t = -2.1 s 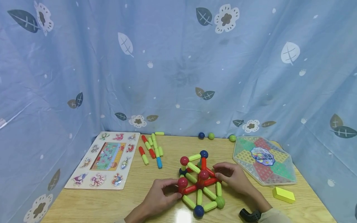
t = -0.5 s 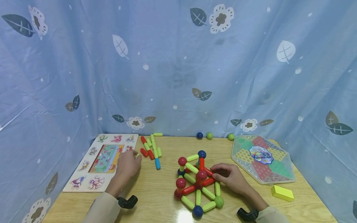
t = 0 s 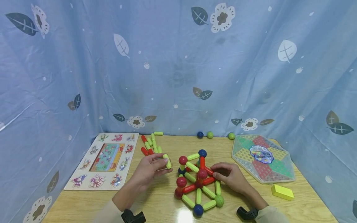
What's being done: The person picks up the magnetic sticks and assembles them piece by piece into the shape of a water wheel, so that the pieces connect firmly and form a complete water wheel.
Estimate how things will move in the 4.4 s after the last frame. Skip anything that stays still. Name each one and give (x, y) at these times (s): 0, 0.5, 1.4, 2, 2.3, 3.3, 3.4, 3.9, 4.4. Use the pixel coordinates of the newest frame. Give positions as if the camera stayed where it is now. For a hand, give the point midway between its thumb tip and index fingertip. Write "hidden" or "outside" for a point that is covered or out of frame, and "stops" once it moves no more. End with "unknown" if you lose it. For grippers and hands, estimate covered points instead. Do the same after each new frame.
light green magnetic stick: (167, 162) (180, 170) (181, 170) (181, 166) (182, 159) (189, 157) stops
blue magnetic stick: (158, 162) (158, 162) (158, 162) (158, 162) (158, 162) (159, 164) (157, 159) (166, 164) (187, 170)
light green magnetic stick: (193, 157) (193, 157) (192, 157) (197, 157) (200, 155) (208, 162) stops
left hand: (167, 158) (183, 168) (178, 174) (178, 187) (176, 177) (158, 160) (157, 161) (165, 160) (185, 167)
right hand: (214, 173) (214, 173) (214, 173) (215, 177) (212, 171) (213, 181) stops

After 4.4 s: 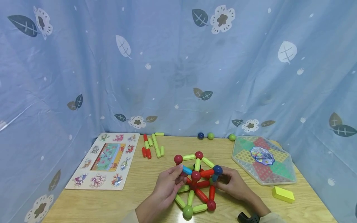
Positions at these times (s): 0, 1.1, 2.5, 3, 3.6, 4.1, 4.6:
red magnetic stick: (144, 152) (144, 152) (144, 152) (144, 152) (143, 151) (162, 171) (168, 181)
light green magnetic stick: (208, 162) (206, 167) hidden (210, 170) stops
left hand: (185, 167) (186, 165) (182, 157) (148, 148) (142, 156) (163, 170) (171, 182)
right hand: (213, 181) (209, 190) (185, 179) (224, 167) (215, 175) (214, 176) (221, 166)

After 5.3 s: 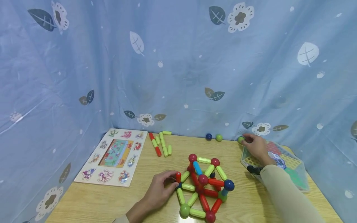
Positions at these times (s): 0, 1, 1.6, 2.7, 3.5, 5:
red magnetic stick: (178, 177) (179, 176) (179, 177) (181, 186) stops
green magnetic ball: (241, 140) (209, 157) (181, 171) (182, 179) stops
red magnetic stick: (158, 151) (158, 151) (158, 151) (158, 151) (157, 149) (176, 168)
light green magnetic stick: (221, 173) (221, 173) (221, 173) (223, 173) (218, 164) (218, 164)
left hand: (181, 181) (182, 179) (182, 180) (184, 189) (162, 155) (177, 165)
right hand: (243, 139) (212, 156) (182, 172) (228, 189) (223, 186) (190, 197)

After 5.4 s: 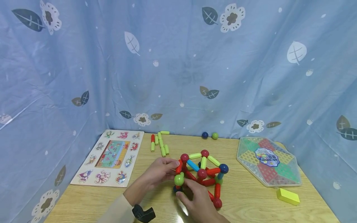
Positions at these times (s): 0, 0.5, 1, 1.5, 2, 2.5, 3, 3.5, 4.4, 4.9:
magnetic stick-and-ball wheel structure: (200, 180) (202, 178) (202, 179) (201, 181) (199, 183) (198, 182) (194, 187) (190, 190) stops
light green magnetic stick: (195, 155) (195, 155) (195, 155) (195, 155) (202, 156) (206, 158) (209, 168) (210, 179) stops
blue magnetic stick: (193, 165) (193, 165) (193, 165) (193, 165) (195, 164) (197, 163) (198, 169) (198, 175) stops
red magnetic stick: (178, 186) (178, 186) (178, 185) (178, 184) (176, 177) (177, 170) (179, 168) (183, 168) stops
green magnetic ball: (179, 180) (179, 176) (179, 176) (179, 177) (176, 170) (177, 163) (179, 161) (183, 161) stops
red magnetic stick: (179, 167) (181, 165) (183, 165) (183, 166) (183, 162) (187, 158) (190, 160) (194, 164) stops
light green magnetic stick: (214, 161) (214, 161) (214, 161) (214, 161) (219, 169) (219, 175) (216, 189) (206, 203) (202, 204) (202, 204)
left hand: (181, 166) (182, 164) (184, 164) (178, 187) (177, 182) (179, 174) (180, 172) (182, 171) (152, 144) (153, 143)
right hand: (177, 187) (177, 183) (178, 184) (223, 190) (224, 187) (219, 176) (217, 185) (214, 198) (217, 191) (217, 191)

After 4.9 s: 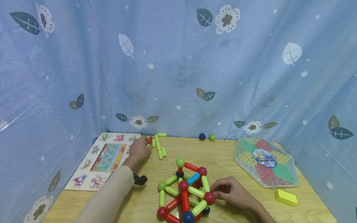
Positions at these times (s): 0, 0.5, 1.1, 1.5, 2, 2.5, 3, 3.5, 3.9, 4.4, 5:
magnetic stick-and-ball wheel structure: (185, 193) (185, 193) (185, 193) (185, 193) (185, 193) (187, 195) (197, 195) (198, 193) (198, 193) (196, 188) (193, 178)
light green magnetic stick: (205, 184) (205, 184) (205, 184) (205, 184) (205, 184) (207, 186) (220, 197) (213, 201) (212, 199) (209, 197) (200, 194)
blue magnetic stick: (194, 178) (194, 178) (194, 178) (194, 178) (194, 178) (196, 181) (209, 186) (209, 186) (209, 185) (208, 183) (203, 180)
green magnetic ball: (180, 163) (180, 163) (180, 163) (180, 163) (180, 163) (181, 164) (201, 165) (214, 167) (214, 166) stops
red magnetic stick: (191, 167) (191, 167) (191, 167) (191, 167) (191, 167) (193, 170) (212, 175) (218, 179) (218, 178) (218, 177) (214, 178)
light green magnetic stick: (148, 146) (144, 146) (163, 162) (179, 171) (181, 173) (184, 175) (200, 176) (206, 174) (206, 172) (207, 170) (206, 167)
light green magnetic stick: (199, 208) (199, 208) (199, 208) (199, 208) (199, 208) (201, 210) (204, 215) (189, 203) (189, 201) (185, 194) (178, 185)
left hand: (150, 146) (145, 147) (163, 158) (178, 168) (185, 172) (185, 176) (176, 201) (169, 190) (176, 206) (177, 198) (175, 179)
right hand: (214, 194) (214, 193) (217, 179) (206, 162) (186, 158) (183, 163) (205, 164) (213, 180) (212, 183) (211, 179) (213, 172)

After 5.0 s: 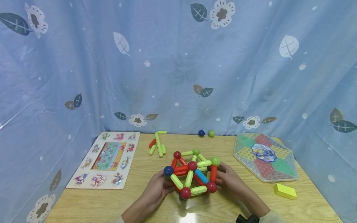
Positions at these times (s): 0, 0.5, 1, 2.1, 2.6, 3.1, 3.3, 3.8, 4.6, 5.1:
light green magnetic stick: (199, 190) (195, 182) (195, 180) (194, 177) (195, 179) (195, 179) (195, 179) (194, 181) stops
blue magnetic stick: (202, 177) (198, 170) (198, 169) (198, 167) (199, 168) (199, 168) (199, 168) (199, 170) (201, 171) (202, 172)
red magnetic stick: (213, 174) (210, 168) (209, 168) (209, 167) (209, 167) (209, 167) (209, 168) (210, 171) (212, 173) (213, 173)
light green magnetic stick: (177, 181) (176, 174) (176, 173) (177, 173) (178, 175) (175, 170) (175, 170) (176, 170) (176, 171) (178, 172)
left hand: (175, 176) (172, 164) (174, 163) (175, 162) (177, 178) (176, 170) (170, 172) (172, 170) (174, 170) (177, 163)
right hand: (212, 169) (211, 163) (209, 163) (208, 163) (208, 162) (208, 163) (209, 163) (210, 167) stops

